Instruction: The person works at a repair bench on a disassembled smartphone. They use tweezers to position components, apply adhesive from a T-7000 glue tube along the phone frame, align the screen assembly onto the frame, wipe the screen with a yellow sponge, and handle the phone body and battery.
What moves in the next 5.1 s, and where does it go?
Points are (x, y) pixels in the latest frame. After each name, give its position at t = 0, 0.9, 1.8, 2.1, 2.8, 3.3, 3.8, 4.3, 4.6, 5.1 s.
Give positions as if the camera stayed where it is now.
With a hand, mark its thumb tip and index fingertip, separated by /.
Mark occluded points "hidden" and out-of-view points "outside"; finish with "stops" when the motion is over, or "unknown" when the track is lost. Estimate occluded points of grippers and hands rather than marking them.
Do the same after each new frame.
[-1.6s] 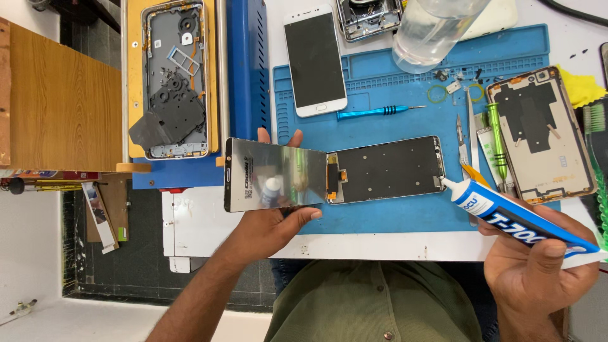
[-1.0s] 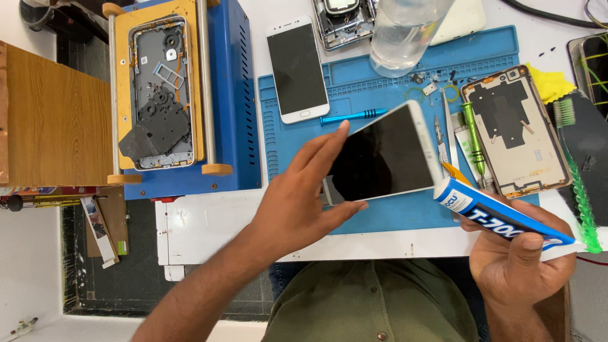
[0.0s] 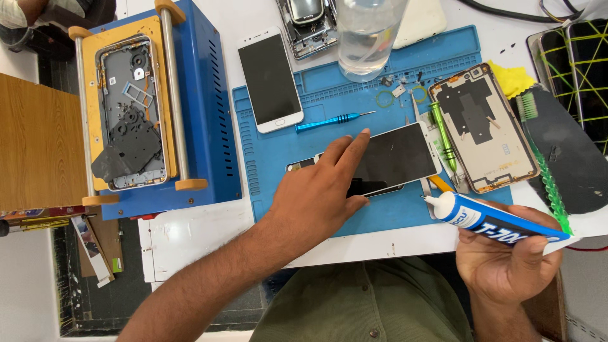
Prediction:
blue and white T-7000 glue tube: (499, 223) (352, 209) (357, 209) (362, 219) (356, 210) (361, 214) (363, 219) (374, 238) (377, 244) (400, 249)
left hand: (365, 207)/(362, 130) (304, 238)/(297, 218) (311, 242)/(304, 221) stops
right hand: (535, 242)/(512, 221) (360, 228)/(367, 201) (363, 235)/(366, 205) (368, 241)/(366, 212) (363, 232)/(361, 206) (370, 235)/(364, 208) (372, 245)/(365, 215) (385, 259)/(380, 233) (391, 264)/(383, 237) (413, 265)/(408, 237)

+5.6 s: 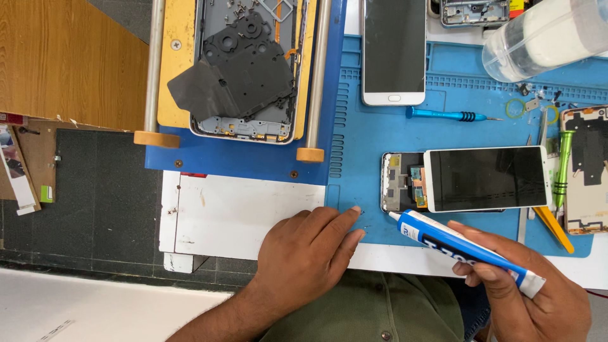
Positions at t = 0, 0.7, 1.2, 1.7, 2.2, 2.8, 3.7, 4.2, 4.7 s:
blue and white T-7000 glue tube: (461, 248) (446, 216) (447, 220) (449, 231) (450, 248) (452, 212) (490, 258) (445, 242) (448, 247)
left hand: (358, 237)/(355, 213) (359, 238)/(356, 214) (359, 239)/(356, 214) (359, 238)/(356, 214) (359, 238)/(355, 214) (358, 237)/(355, 214) (356, 235)/(355, 212) (335, 233)/(350, 204) (331, 231)/(349, 201)
right hand: (482, 255)/(477, 231) (458, 232)/(462, 206) (460, 238)/(463, 211) (461, 246)/(463, 222) (463, 260)/(462, 236) (464, 230)/(467, 200) (515, 273)/(508, 242) (462, 261)/(460, 232) (463, 264)/(461, 235)

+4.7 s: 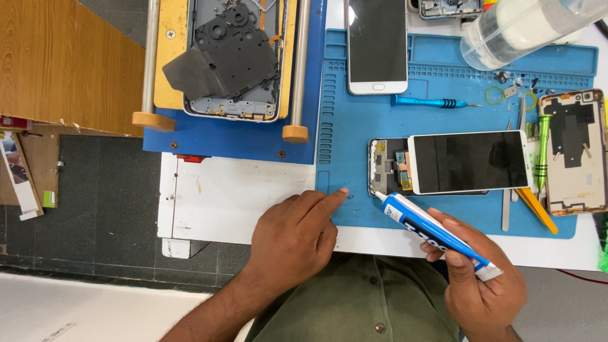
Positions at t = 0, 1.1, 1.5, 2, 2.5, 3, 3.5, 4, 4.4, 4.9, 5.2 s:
blue and white T-7000 glue tube: (438, 234) (447, 282) (447, 280) (449, 279) (435, 259) (434, 260) (433, 260) (434, 260) (435, 261) (440, 281) (442, 281)
left hand: (324, 220)/(341, 191) (344, 224)/(365, 202) (346, 224)/(369, 205) (346, 226)/(370, 206) (353, 236)/(376, 222) (350, 232)/(372, 214) (348, 233)/(370, 214) (350, 231)/(372, 214) (350, 231)/(373, 215) (349, 229)/(370, 211) (348, 231)/(370, 210)
right hand: (452, 249)/(450, 222) (475, 295)/(459, 266) (477, 294)/(459, 265) (480, 293)/(462, 264) (474, 263)/(445, 244) (473, 265)/(445, 244) (474, 265)/(444, 244) (474, 265)/(446, 246) (475, 266)/(445, 249) (472, 297)/(457, 267) (475, 297)/(459, 268)

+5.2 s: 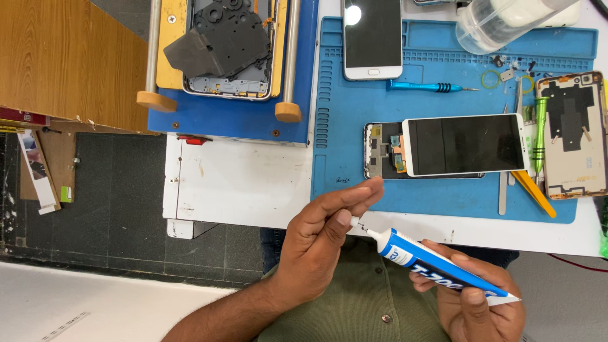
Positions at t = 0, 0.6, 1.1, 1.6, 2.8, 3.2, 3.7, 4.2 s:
blue and white T-7000 glue tube: (442, 269) (440, 266) (431, 278) (444, 288) (449, 270) (450, 271) (451, 270) (450, 280)
small white glue cap: (354, 221) (353, 221) (353, 221) (357, 235) (361, 235) (361, 236) (360, 236) (360, 230)
left hand: (345, 214)/(366, 194) (343, 215)/(365, 194) (343, 213)/(366, 190) (349, 221)/(376, 184) (353, 222)/(381, 183) (353, 221)/(382, 182) (351, 222)/(379, 182) (354, 220)/(374, 179)
right hand: (474, 284)/(459, 256) (475, 282)/(461, 254) (453, 301)/(449, 275) (476, 304)/(461, 285) (493, 283)/(469, 259) (493, 285)/(470, 261) (495, 284)/(471, 261) (482, 299)/(468, 273)

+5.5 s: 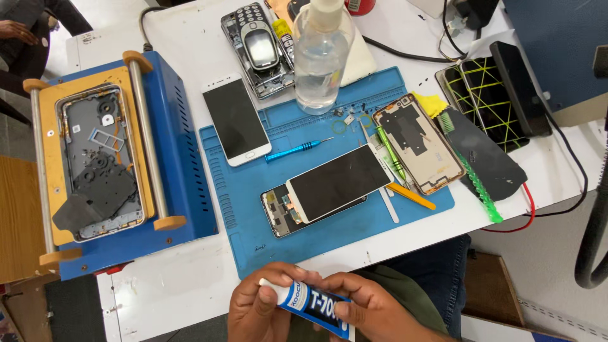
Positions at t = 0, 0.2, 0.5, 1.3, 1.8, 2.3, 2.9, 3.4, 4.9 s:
blue and white T-7000 glue tube: (315, 305) (316, 295) (328, 324) (332, 338) (369, 293) (421, 37) (419, 46) stops
white-bezel phone screen assembly: (339, 183) (339, 183) (339, 183) (339, 183) (339, 183) (339, 183) (346, 182) (333, 189) (314, 197)
phone body with battery: (287, 207) (287, 207) (287, 207) (287, 207) (287, 207) (287, 207) (286, 209) (273, 214) (318, 199)
small white glue cap: (265, 283) (258, 275) (276, 308) (311, 288) (328, 278) (399, 17) (395, 13) stops
left hand: (265, 283)/(287, 281) (260, 276)/(279, 277) (277, 299)/(293, 318) (304, 329)/(332, 333) (312, 307)/(317, 267) (301, 254)/(261, 184) (291, 239)/(261, 181) (296, 236)/(262, 177) (292, 228)/(249, 174)
right hand: (338, 304)/(319, 283) (328, 331)/(332, 282) (349, 311)/(323, 318) (360, 329)/(336, 327) (386, 294)/(360, 277) (421, 59)/(442, 26) (395, 199)/(351, 140) (389, 203)/(344, 148) (371, 205)/(341, 166)

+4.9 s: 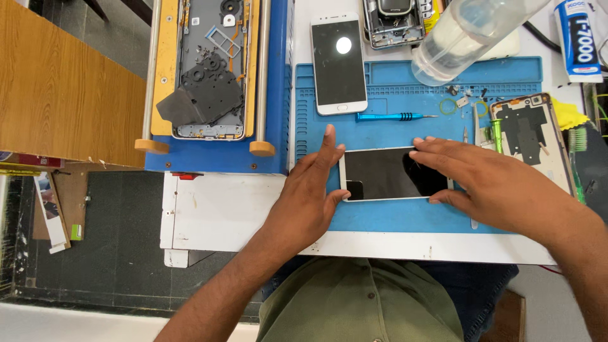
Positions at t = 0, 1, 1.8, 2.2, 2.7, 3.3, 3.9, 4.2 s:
white-bezel phone screen assembly: (396, 173) (394, 179) (417, 140) (399, 205) hidden hidden hidden (365, 162)
phone body with battery: (396, 177) (393, 182) (413, 144) (402, 191) (388, 194) (385, 175) (386, 167) (360, 161)
yellow cleaning cloth: (567, 114) (567, 114) (567, 114) (567, 114) (567, 114) (567, 114) (583, 91) (532, 155)
left hand: (346, 196)/(328, 128) (342, 195)/(337, 157) (394, 148)/(407, 143) (386, 169)/(400, 152) (390, 185)/(396, 148) (388, 170)/(378, 129) (391, 161)/(380, 118) (350, 123)/(407, 143)
right hand: (433, 202)/(415, 152) (404, 203)/(408, 154) (421, 189)/(424, 162) (446, 202)/(448, 185) (425, 186)/(413, 180) (590, 127)/(582, 128) (604, 84)/(599, 67) (537, 179)/(537, 149)

